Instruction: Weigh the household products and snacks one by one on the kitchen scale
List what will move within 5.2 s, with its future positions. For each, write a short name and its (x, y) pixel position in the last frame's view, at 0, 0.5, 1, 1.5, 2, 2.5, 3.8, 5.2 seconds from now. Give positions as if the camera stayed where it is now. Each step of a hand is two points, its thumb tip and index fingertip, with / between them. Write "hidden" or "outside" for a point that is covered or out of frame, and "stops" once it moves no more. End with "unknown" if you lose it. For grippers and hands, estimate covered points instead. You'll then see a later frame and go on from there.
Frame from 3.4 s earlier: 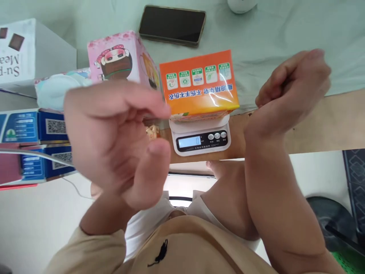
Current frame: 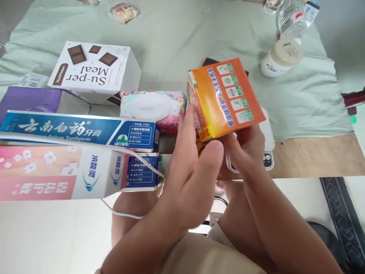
orange soap multipack: (222, 100) (217, 93) (219, 94) (215, 106) stops
white Su-per Meal box: (96, 72) (96, 72) (96, 72) (96, 72) (96, 72) (98, 77) outside outside
right hand: (219, 133)/(226, 122) (214, 127)/(217, 125) (223, 131)/(224, 112) (295, 142)/(363, 77) (87, 91)/(46, 31) (127, 101)/(107, 65) outside (364, 165)/(335, 164)

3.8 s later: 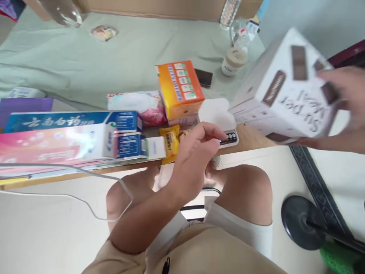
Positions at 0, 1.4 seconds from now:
white Su-per Meal box: (288, 91) (268, 126)
left hand: (216, 139)/(222, 140) (254, 168)/(234, 157)
right hand: (303, 84)/(303, 73) (286, 126)/(271, 129)

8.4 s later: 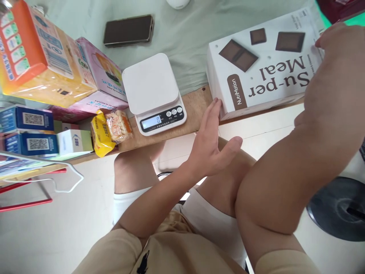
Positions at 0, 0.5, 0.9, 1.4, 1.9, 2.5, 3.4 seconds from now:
white Su-per Meal box: (263, 67) (222, 91) stops
yellow soap packet: (102, 134) (102, 134) (102, 134) (100, 137) (86, 141) (83, 119) (119, 89)
left hand: (243, 142)/(231, 94) (228, 154)/(219, 114) (114, 182)/(124, 163) (102, 177)/(98, 162) (93, 183)/(89, 163) (90, 180)/(70, 153) (122, 126)/(123, 99)

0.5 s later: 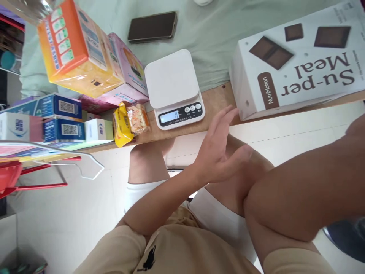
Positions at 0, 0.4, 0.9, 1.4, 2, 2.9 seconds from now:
yellow soap packet: (121, 126) (121, 126) (120, 127) (109, 129) (114, 106) (152, 79)
left hand: (254, 150)/(244, 110) (137, 168)/(146, 152) (121, 164)/(117, 150) (114, 168)/(111, 150) (116, 164)/(100, 137) (152, 115)/(152, 90)

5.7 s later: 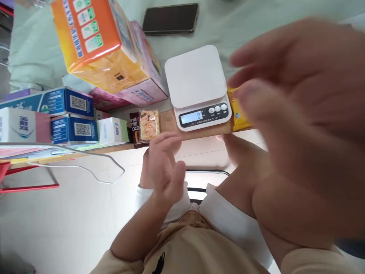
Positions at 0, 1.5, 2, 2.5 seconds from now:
left hand: (181, 163)/(183, 140) (174, 129)/(168, 115) (171, 121)/(164, 108) (169, 120)/(160, 107)

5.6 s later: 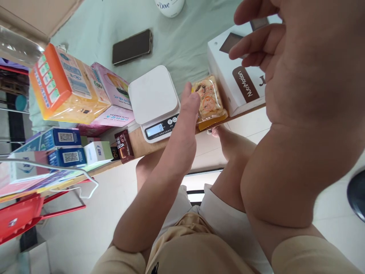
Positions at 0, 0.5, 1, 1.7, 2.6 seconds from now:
brown cocoa packet: (124, 145) (124, 145) (124, 145) (138, 149) (154, 99)
left hand: (193, 86)/(202, 72) (191, 97)/(191, 79) (147, 164)/(150, 152) (134, 169)/(137, 166) (141, 115)/(153, 111)

